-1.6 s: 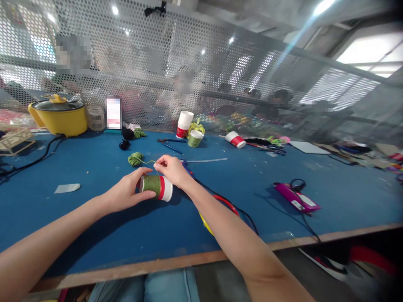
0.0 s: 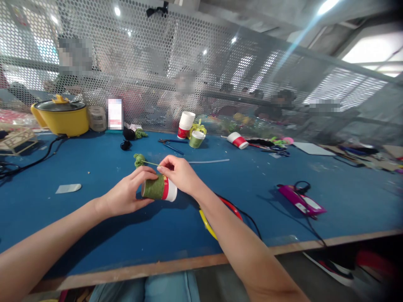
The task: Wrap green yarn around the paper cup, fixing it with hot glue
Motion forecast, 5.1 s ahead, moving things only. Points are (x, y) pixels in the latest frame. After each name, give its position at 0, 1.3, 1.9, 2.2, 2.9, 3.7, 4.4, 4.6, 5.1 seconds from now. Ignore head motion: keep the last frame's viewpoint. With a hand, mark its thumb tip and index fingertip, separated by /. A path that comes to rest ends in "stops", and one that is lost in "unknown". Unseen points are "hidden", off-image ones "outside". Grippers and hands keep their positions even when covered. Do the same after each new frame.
paper cup wrapped in green yarn: (159, 188) (159, 192) (158, 191) (156, 188) (155, 188) (151, 179) stops
green yarn ball: (139, 160) (140, 152) (156, 142) stops
left hand: (152, 197)/(158, 180) (148, 202)/(163, 181) (150, 202)/(163, 179) (148, 200)/(160, 177) (147, 196)/(159, 178) (146, 185)/(154, 172) (144, 186)/(153, 172) (144, 187)/(152, 171) (144, 187)/(149, 170)
right hand: (158, 168)/(160, 170) (141, 144)/(143, 142) (152, 136)/(151, 135) (161, 139)/(159, 142) (186, 170)/(185, 167) (181, 172)/(185, 176) (177, 178)/(186, 186) stops

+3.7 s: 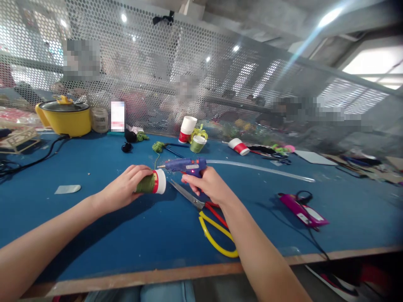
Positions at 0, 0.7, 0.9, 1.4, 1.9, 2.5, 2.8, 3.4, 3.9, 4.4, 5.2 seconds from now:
paper cup wrapped in green yarn: (151, 182) (150, 183) (149, 184) (148, 182) (151, 185) (151, 185) (150, 185) (149, 183) (149, 184) (150, 183) (158, 189)
blue hot glue gun: (186, 167) (182, 173) (182, 173) (182, 176) (182, 173) (182, 172) (183, 172) (182, 174) (182, 173) (186, 165) (190, 169)
left hand: (145, 188)/(155, 175) (144, 189)/(153, 175) (144, 190)/(153, 175) (143, 191)/(149, 174) (145, 191)/(155, 176) (142, 190)/(155, 178) (143, 190)/(153, 177) (145, 193)/(149, 175) (144, 192)/(150, 174) (144, 192)/(151, 175) (149, 195)/(162, 182)
right hand: (182, 176)/(185, 181) (177, 182)/(186, 191) (178, 183)/(186, 190) (178, 185)/(187, 192) (178, 182)/(185, 190) (178, 181)/(184, 188) (178, 181)/(184, 189) (178, 184)/(183, 189) (178, 183)/(183, 189) (182, 175)/(186, 177) (164, 162)/(161, 179)

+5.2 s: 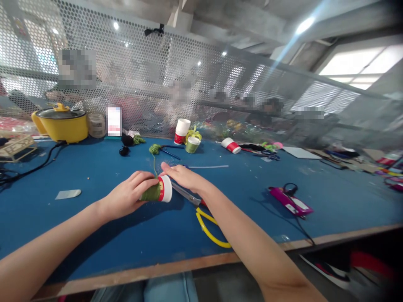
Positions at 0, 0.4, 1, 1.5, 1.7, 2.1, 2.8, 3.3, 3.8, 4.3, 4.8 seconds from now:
paper cup wrapped in green yarn: (157, 190) (158, 193) (161, 194) (160, 194) (160, 194) (161, 194) (161, 195) (161, 194) (160, 195) (161, 196) (159, 199)
left hand: (148, 196)/(160, 183) (147, 198)/(161, 185) (156, 209)/(162, 184) (157, 203)/(162, 185) (157, 204)/(161, 184) (157, 205)/(162, 185) (155, 204)/(163, 188) (155, 205)/(161, 183) (156, 209)/(159, 184) (156, 206)/(161, 185) (152, 210)/(165, 186)
right hand: (161, 163)/(159, 180) (156, 174)/(158, 176) (161, 168)/(165, 172) (160, 169)/(163, 173) (160, 170)/(163, 175) (159, 172)/(163, 177) (158, 174)/(163, 179) (160, 174)/(164, 179) (159, 174)/(164, 180) stops

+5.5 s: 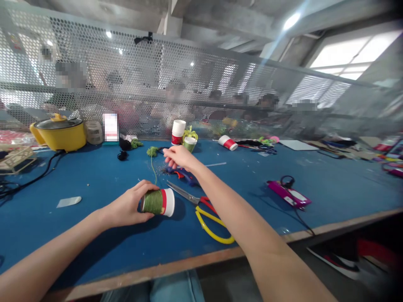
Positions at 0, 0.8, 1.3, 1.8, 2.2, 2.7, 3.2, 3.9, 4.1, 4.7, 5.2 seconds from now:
paper cup wrapped in green yarn: (159, 202) (154, 196) (151, 190) (151, 190) (151, 190) (150, 190) (151, 190) (149, 188) stops
blue hot glue gun: (183, 174) (177, 166) (179, 165) (178, 171) (178, 171) stops
left hand: (151, 213)/(161, 191) (148, 204)/(156, 187) (144, 199)/(152, 182) (146, 198)/(151, 182) (146, 198)/(151, 181) (146, 198)/(150, 181) (145, 198)/(150, 181) (148, 198)/(148, 179) stops
right hand: (164, 151)/(165, 159) (183, 176)/(182, 174) (176, 175)/(177, 179) (176, 180)/(182, 185) (176, 181)/(182, 185) (176, 180)/(182, 185) (176, 181)/(183, 185) (176, 182)/(183, 188) (176, 183)/(183, 189) (176, 182)/(184, 187) (176, 183)/(187, 191)

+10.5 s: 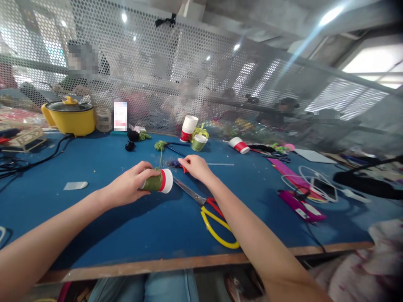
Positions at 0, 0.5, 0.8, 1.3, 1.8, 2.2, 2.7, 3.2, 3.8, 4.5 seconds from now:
paper cup wrapped in green yarn: (157, 180) (161, 188) (162, 187) (164, 192) (165, 190) (165, 188) (163, 182) (160, 181) (164, 194) (161, 190)
left hand: (147, 190)/(159, 175) (150, 196)/(164, 181) (156, 199)/(161, 176) (156, 202)/(164, 181) (155, 196)/(167, 182) (154, 191)/(167, 183) (155, 194)/(161, 166) (158, 189)/(156, 172) (157, 202)/(168, 182) (155, 198)/(161, 179)
right hand: (177, 160)/(180, 168) (157, 165)/(160, 168) (168, 157)/(171, 163) (164, 161)/(167, 168) (161, 168)/(167, 174) (161, 169)/(167, 174) (162, 163)/(167, 168) (161, 165)/(166, 171) (156, 165)/(160, 168) (185, 167)/(191, 169)

